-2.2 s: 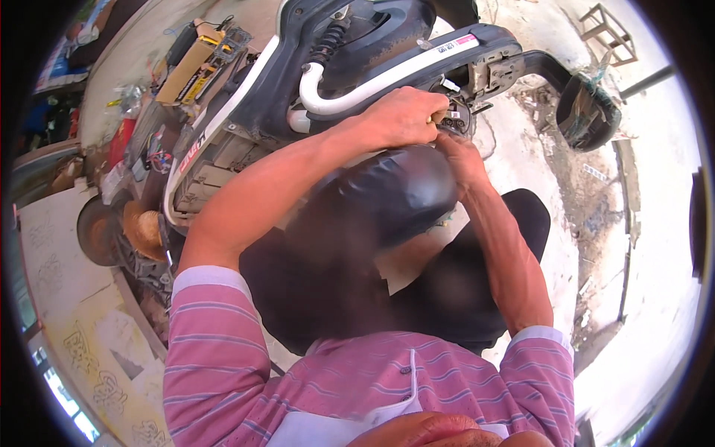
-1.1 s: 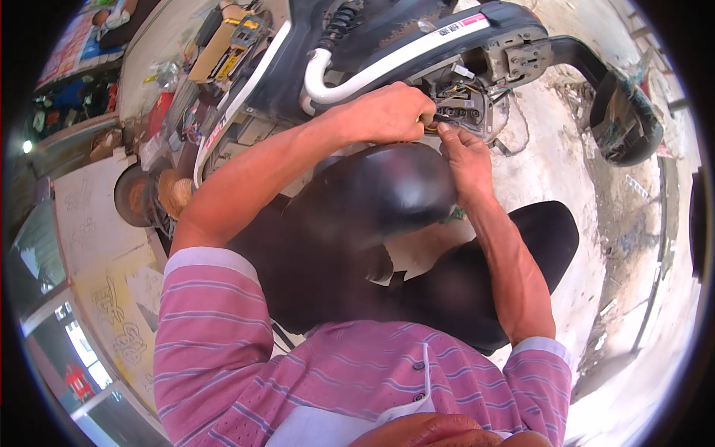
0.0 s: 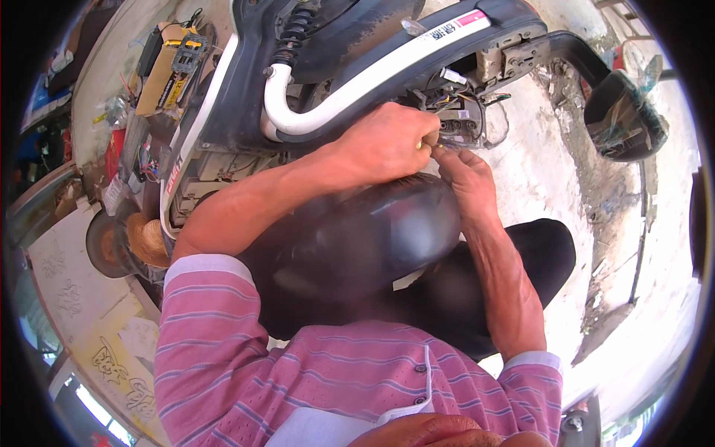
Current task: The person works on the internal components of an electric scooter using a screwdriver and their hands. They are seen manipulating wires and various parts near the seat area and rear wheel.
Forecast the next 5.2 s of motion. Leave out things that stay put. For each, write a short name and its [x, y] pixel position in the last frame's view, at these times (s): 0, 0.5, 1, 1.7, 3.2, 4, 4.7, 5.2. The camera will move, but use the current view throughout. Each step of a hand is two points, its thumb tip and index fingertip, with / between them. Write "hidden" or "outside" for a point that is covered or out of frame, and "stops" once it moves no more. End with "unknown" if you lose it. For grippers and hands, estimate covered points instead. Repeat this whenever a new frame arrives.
right hand: [438, 150]/[440, 166] [431, 151]/[429, 166] [435, 150]/[433, 164] [434, 149]/[429, 156] [437, 151]/[435, 168] [441, 150]/[436, 161] [442, 148]/[433, 159] [437, 143]/[431, 154]

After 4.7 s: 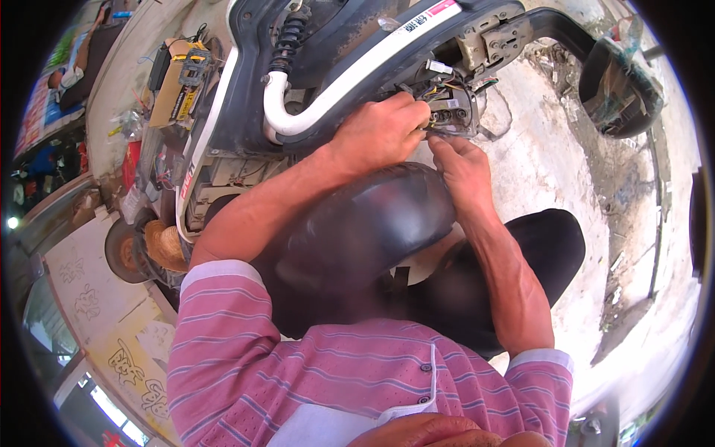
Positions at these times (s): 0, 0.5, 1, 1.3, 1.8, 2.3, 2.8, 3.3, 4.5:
yellow-handled screwdriver: [416, 130] [404, 131] [398, 125] [396, 126] [392, 128] [388, 130] stops
left hand: [417, 132]/[416, 122] [414, 133]/[416, 121] [416, 132]/[417, 119] [404, 135]/[409, 132] [401, 143]/[409, 133] [410, 140]/[419, 121] stops
right hand: [435, 139]/[430, 151] [429, 134]/[427, 146] [427, 135]/[424, 147] [429, 138]/[430, 154] [424, 135]/[428, 147] [422, 145]/[427, 151] [421, 134]/[425, 150] [421, 142]/[417, 147] [413, 138]/[408, 149]

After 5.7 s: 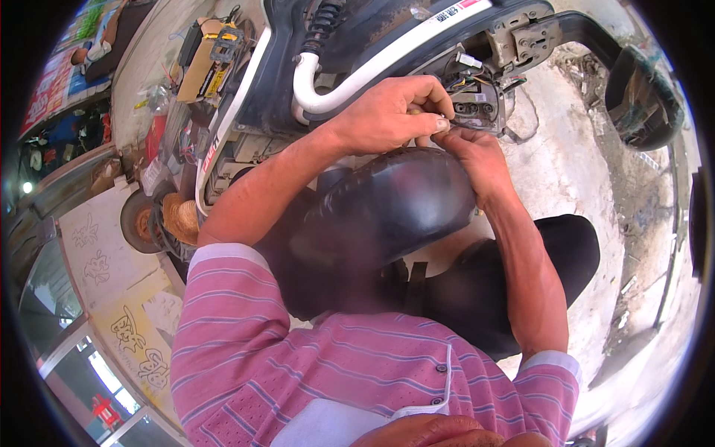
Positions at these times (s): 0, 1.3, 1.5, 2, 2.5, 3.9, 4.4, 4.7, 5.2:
yellow-handled screwdriver: [412, 111] [290, 95] [311, 108] [353, 137] hidden hidden hidden hidden hidden
left hand: [440, 123]/[445, 119] [437, 122]/[444, 118] [433, 119]/[439, 110] [440, 115]/[432, 111] [454, 110]/[445, 104] [436, 117]/[440, 107] [443, 120]/[448, 111] [448, 116]/[447, 106] [447, 114]/[447, 109]
right hand: [439, 134]/[438, 148] [436, 132]/[430, 137] [433, 131]/[429, 136] [446, 130]/[443, 142] [447, 130]/[444, 143] [453, 130]/[451, 145] [453, 133]/[451, 145] [453, 131]/[449, 143] [457, 125]/[453, 133]

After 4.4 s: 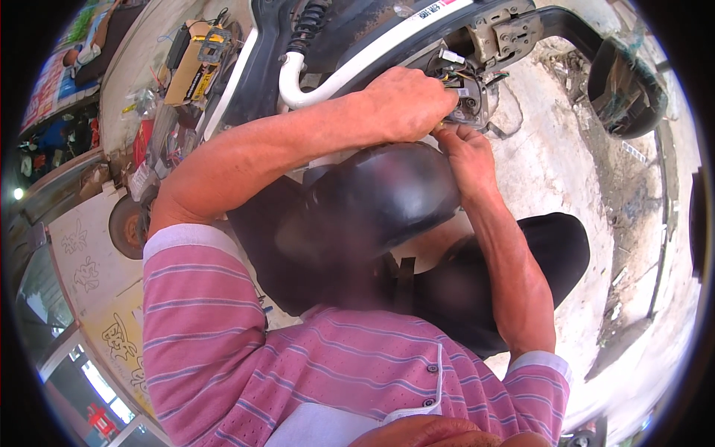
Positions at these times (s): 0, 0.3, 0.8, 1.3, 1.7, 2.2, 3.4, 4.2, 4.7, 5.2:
left hand: [427, 114]/[431, 106] [431, 111]/[431, 102] [430, 109]/[431, 104] [430, 112]/[432, 105] [425, 117]/[433, 109] [424, 116]/[430, 108] [438, 99]/[443, 93] [437, 100]/[434, 91] stops
right hand: [437, 127]/[434, 140] [437, 126]/[433, 137] [441, 120]/[437, 127] [440, 122]/[439, 130] [438, 121]/[437, 131] [438, 120]/[431, 132] [436, 114]/[430, 130] [431, 118]/[426, 132] stops

